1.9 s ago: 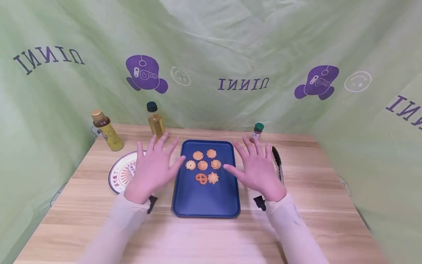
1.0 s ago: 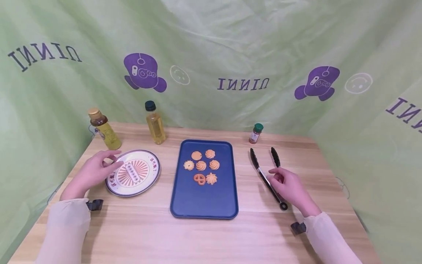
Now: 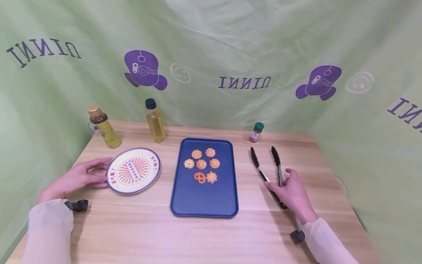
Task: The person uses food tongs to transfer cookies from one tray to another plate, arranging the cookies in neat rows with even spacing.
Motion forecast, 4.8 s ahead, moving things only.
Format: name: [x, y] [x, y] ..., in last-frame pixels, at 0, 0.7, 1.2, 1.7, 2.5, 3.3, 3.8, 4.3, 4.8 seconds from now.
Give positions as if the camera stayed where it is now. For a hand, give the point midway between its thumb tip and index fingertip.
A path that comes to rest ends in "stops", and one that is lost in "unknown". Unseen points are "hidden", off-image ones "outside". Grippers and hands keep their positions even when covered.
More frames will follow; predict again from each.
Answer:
black and steel food tongs: [270, 176] [270, 176] [269, 175] [274, 173] [251, 163] [233, 157] [222, 156] [217, 156] [216, 156]
right hand: [278, 177] [276, 179] [276, 180] [281, 180] [263, 170] [243, 164] [232, 162] [226, 161] [225, 163]

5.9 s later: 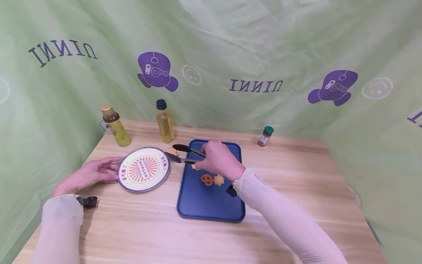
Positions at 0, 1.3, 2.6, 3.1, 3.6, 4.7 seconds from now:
black and steel food tongs: [191, 155] [154, 163] [168, 166] [202, 171] [232, 166] [236, 165]
flat round cookie: [171, 151] [136, 158] stops
right hand: [201, 165] [159, 172] [177, 176] [212, 178] [243, 174] [244, 173]

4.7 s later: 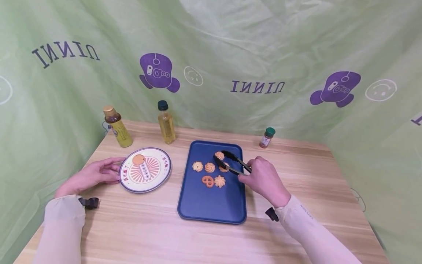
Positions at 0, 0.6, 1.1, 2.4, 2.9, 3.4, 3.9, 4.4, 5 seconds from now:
black and steel food tongs: [237, 166] [236, 166] [232, 163] [169, 165] [166, 165] [166, 166] [169, 165] [188, 162] [214, 175]
swirl cookie: [220, 155] [219, 156] [215, 154] [153, 158] stops
right hand: [245, 174] [244, 174] [241, 172] [175, 176] [173, 174] [173, 176] [175, 175] [197, 169] [224, 183]

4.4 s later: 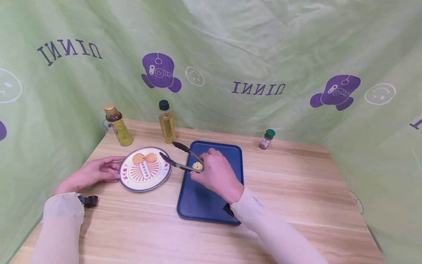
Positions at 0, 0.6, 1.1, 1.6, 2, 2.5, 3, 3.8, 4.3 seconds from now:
black and steel food tongs: [189, 161] [214, 175] [215, 175] [215, 174] [216, 173] [216, 173] [209, 167] [152, 172] [149, 173]
flower cookie with center hole: [197, 166] [197, 166] [197, 166] [197, 167] [197, 166] [197, 166] [190, 160] [135, 167] [132, 168]
right hand: [197, 169] [223, 183] [225, 184] [225, 181] [226, 180] [226, 180] [219, 174] [163, 181] [160, 181]

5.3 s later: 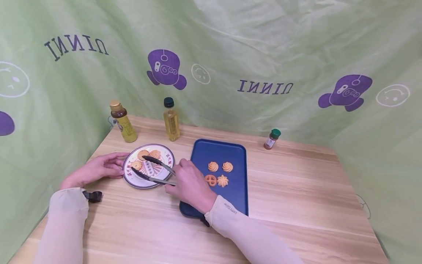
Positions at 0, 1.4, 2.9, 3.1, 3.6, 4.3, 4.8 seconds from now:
black and steel food tongs: [159, 172] [220, 188] [227, 181] [227, 181] [226, 178] [203, 172] [181, 173]
swirl cookie: [213, 166] [213, 166] [212, 167] [212, 167] [211, 164] [187, 160] [165, 162]
right hand: [170, 181] [230, 197] [238, 191] [238, 191] [237, 188] [213, 183] [192, 183]

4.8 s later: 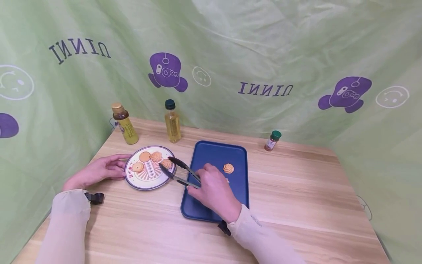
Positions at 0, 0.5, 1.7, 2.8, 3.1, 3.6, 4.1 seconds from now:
black and steel food tongs: [183, 174] [167, 175] [166, 177] [225, 182] [238, 183] [249, 184] [250, 183]
swirl cookie: [166, 164] [149, 166] stops
right hand: [193, 184] [176, 187] [178, 189] [233, 191] [247, 192] [257, 194] [260, 193]

